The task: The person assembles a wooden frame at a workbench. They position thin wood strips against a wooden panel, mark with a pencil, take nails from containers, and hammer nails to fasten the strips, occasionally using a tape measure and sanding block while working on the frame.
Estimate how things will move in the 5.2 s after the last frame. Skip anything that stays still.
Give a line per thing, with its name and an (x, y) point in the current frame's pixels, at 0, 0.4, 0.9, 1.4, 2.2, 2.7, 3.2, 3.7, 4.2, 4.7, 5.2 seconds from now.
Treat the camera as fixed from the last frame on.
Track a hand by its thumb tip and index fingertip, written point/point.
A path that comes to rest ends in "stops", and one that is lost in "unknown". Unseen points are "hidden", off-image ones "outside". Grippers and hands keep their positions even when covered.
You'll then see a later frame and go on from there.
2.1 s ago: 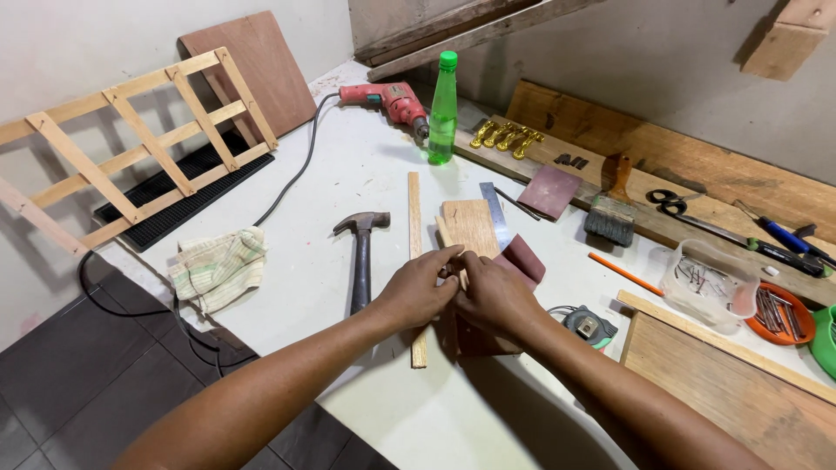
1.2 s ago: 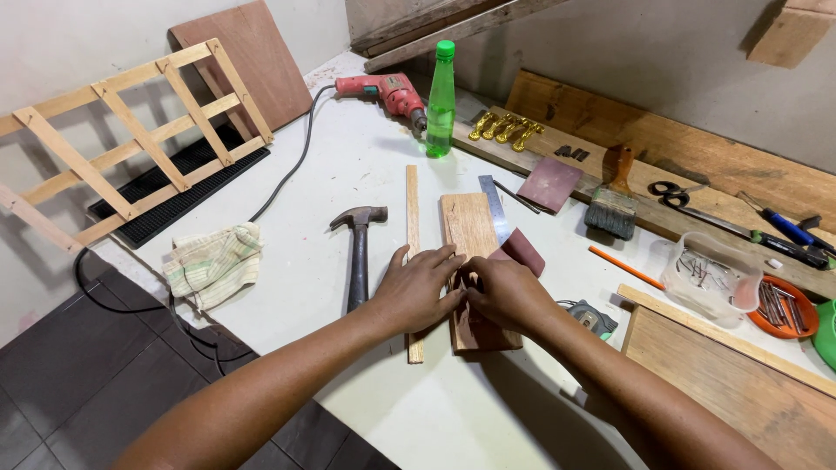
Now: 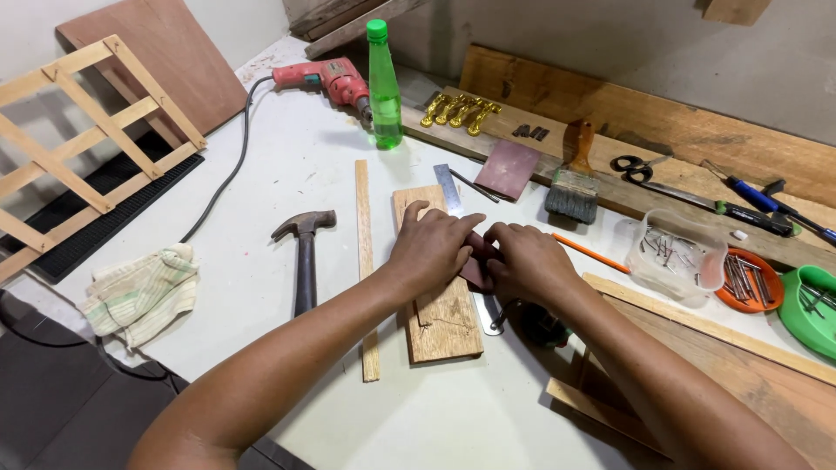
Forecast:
folded maroon sandpaper: (477, 264) (449, 258) (413, 278) (409, 263) (413, 275) (410, 263) (410, 243) (419, 283) (413, 248) (412, 247) (423, 291)
left hand: (471, 249)/(480, 215) (443, 232)/(447, 244) (420, 303)/(412, 250) (423, 301)/(398, 225) (426, 304)/(404, 225) (428, 309)/(400, 223) (431, 302)/(406, 219) (432, 301)/(406, 231) (430, 324)/(406, 223) (435, 316)/(406, 219) (427, 305)/(398, 226)
right hand: (493, 267)/(494, 244) (462, 259)/(464, 238) (433, 300)/(425, 278) (431, 283)/(417, 255) (437, 289)/(423, 270) (436, 281)/(418, 253) (426, 252)/(414, 231) (448, 290)/(428, 272) (431, 276)/(410, 249) (430, 258)/(415, 238) (448, 303)/(432, 285)

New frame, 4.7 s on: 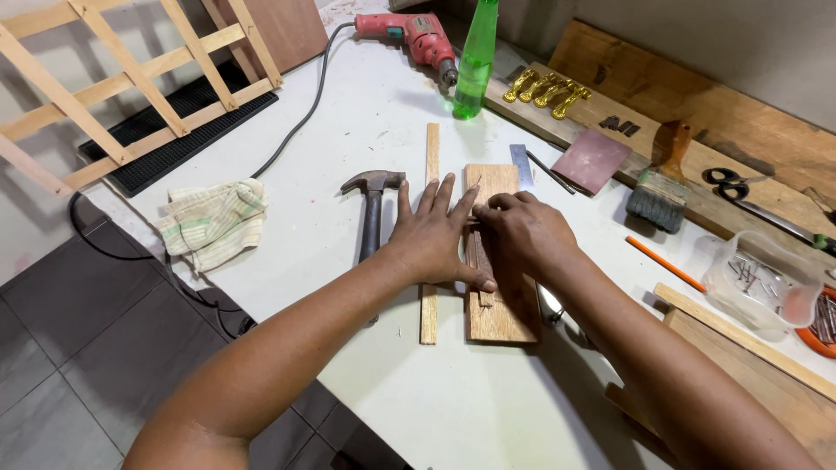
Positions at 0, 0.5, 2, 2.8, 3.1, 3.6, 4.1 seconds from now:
folded maroon sandpaper: (475, 219) (482, 266) (479, 261) (476, 226) (479, 272) (472, 249) (478, 243)
left hand: (488, 294)/(473, 190) (482, 281)/(464, 195) (480, 281)/(468, 195) (488, 299)/(479, 197) (488, 255)/(484, 209) (460, 218)/(476, 224) (478, 226)/(478, 212)
right hand: (492, 234)/(478, 211) (506, 283)/(491, 262) (493, 283)/(486, 258) (493, 242)/(478, 218) (508, 279)/(488, 263) (501, 255)/(479, 238) (501, 255)/(482, 239)

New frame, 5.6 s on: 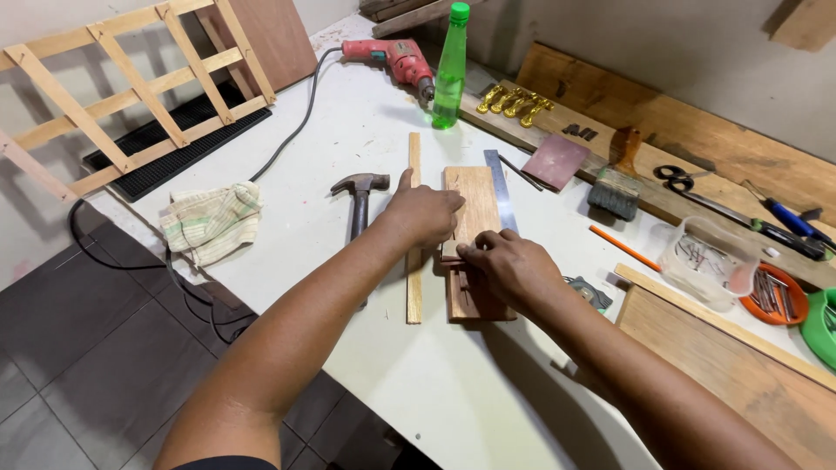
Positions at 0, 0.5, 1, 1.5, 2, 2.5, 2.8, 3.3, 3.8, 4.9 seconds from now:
short thin wood strip: (456, 243) (456, 244) (458, 250) (462, 246) (473, 237) stops
folded maroon sandpaper: (453, 255) (452, 253) (458, 209) (464, 276) (531, 257) (617, 279) (704, 300) outside outside outside
left hand: (446, 218)/(460, 203) (445, 212)/(459, 203) (446, 205)/(457, 203) (454, 221)/(464, 199) (520, 253)/(514, 247) (607, 283)/(612, 263) (680, 303)/(688, 281) (793, 352)/(804, 334) outside outside
right hand: (479, 263)/(461, 249) (482, 264)/(459, 246) (472, 230)/(458, 218) (495, 297)/(469, 271) (541, 271)/(524, 250) (617, 304)/(629, 286) (699, 326)/(717, 313) (821, 391)/outside outside outside

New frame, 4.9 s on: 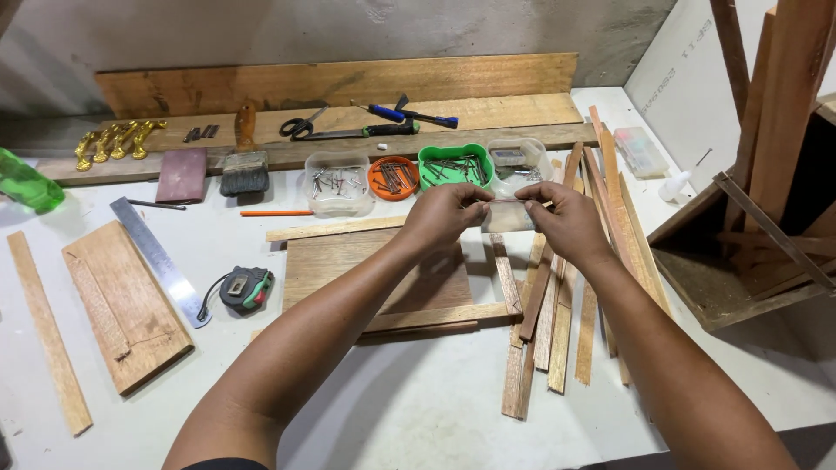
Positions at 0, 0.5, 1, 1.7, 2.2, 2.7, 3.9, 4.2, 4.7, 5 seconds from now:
short thin wood strip: (101, 307) (101, 307) (101, 307) (101, 307) (101, 307) (107, 336) (67, 263) (74, 279) (73, 262) (106, 263)
folded maroon sandpaper: (507, 214) (481, 215) (345, 218) (215, 235) (215, 240) stops
left hand: (488, 207)/(489, 199) (461, 201)/(464, 194) (318, 206)/(321, 195) (175, 231)/(179, 220) (76, 279)/(64, 276) (68, 327)/(43, 315) (41, 285)/(55, 283) outside (69, 314)/(46, 259) (25, 292)/(14, 269)
right hand: (525, 205)/(520, 196) (500, 206)/(496, 198) (360, 208)/(357, 198) (217, 225)/(214, 215) (115, 287)/(113, 276) (62, 357)/(71, 345) (55, 315)/(69, 303) (68, 324)/(76, 316) (94, 279)/(94, 275) (98, 263)/(107, 242)

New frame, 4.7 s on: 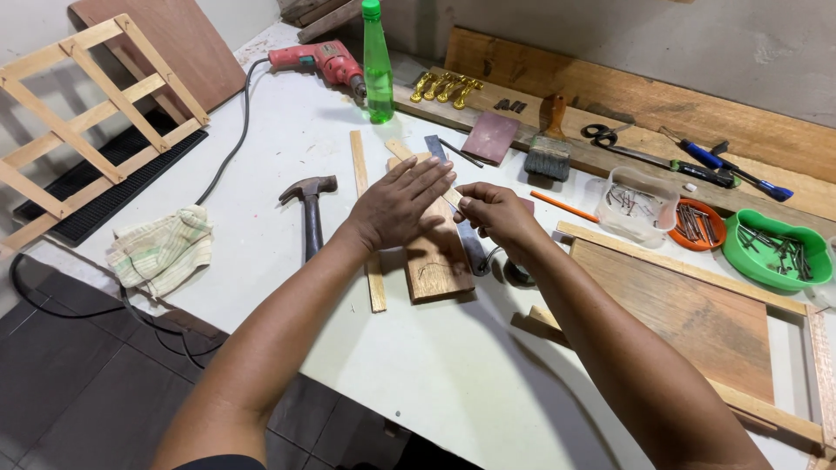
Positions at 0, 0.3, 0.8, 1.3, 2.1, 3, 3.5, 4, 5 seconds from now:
short thin wood strip: (431, 179) (446, 190) (443, 179) (464, 179) (602, 221) (611, 281) (607, 286) (616, 291) (632, 294)
three-sided wooden frame: (687, 324) (687, 324) (687, 324) (687, 324) (687, 324) (687, 324) (687, 324) (687, 324) (717, 328)
left hand: (447, 220)/(452, 173) (421, 189)/(424, 169) (408, 180)/(409, 170) (444, 212)/(452, 163) (565, 221)/(558, 204) (621, 229)/(619, 216) (608, 231)/(604, 217) (604, 296)/(594, 275) (605, 350)/(598, 321)
right hand: (462, 201)/(454, 197) (475, 191)/(477, 177) (484, 189)/(477, 177) (491, 181)/(483, 189) (652, 243)/(651, 229) (622, 312)/(617, 292) (621, 302)/(623, 283) (626, 323)/(627, 313) (648, 358)/(650, 340)

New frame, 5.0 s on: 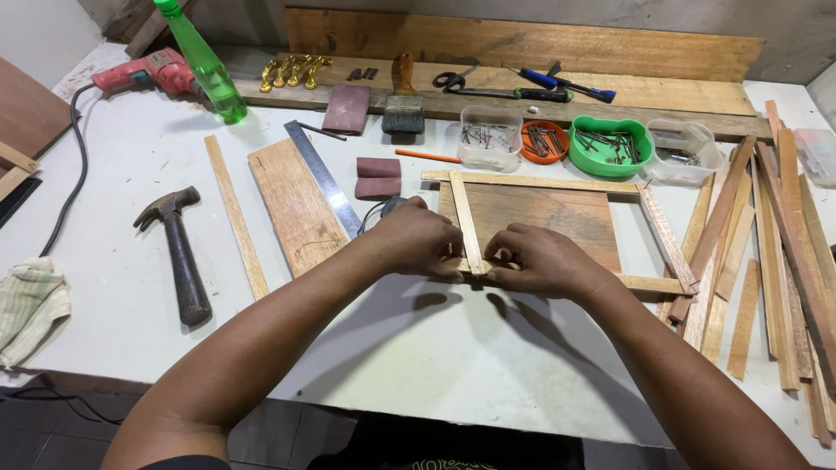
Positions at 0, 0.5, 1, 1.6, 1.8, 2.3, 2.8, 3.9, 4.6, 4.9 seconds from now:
short thin wood strip: (466, 223) (468, 221) (468, 221) (468, 223) (467, 223) (442, 225) stops
tape measure: (391, 211) (391, 211) (391, 211) (391, 211) (391, 211) (391, 211) (391, 211) (410, 154) (494, 176) (542, 177)
left hand: (456, 280)/(448, 257) (425, 184)/(414, 171) (438, 176)/(441, 175) (440, 175)/(446, 162) (440, 173)/(446, 161) (439, 178)/(448, 153) (439, 179)/(449, 156) (425, 173)/(408, 139) (471, 172)/(466, 181) (447, 169)/(436, 178)
right hand: (492, 276)/(495, 260) (475, 191)/(474, 175) (491, 182)/(491, 173) (475, 198)/(464, 168) (467, 200)/(462, 172) (447, 202)/(452, 171) (446, 202)/(452, 173) (434, 160)/(433, 129) (485, 191)/(480, 160) (531, 191)/(527, 162)

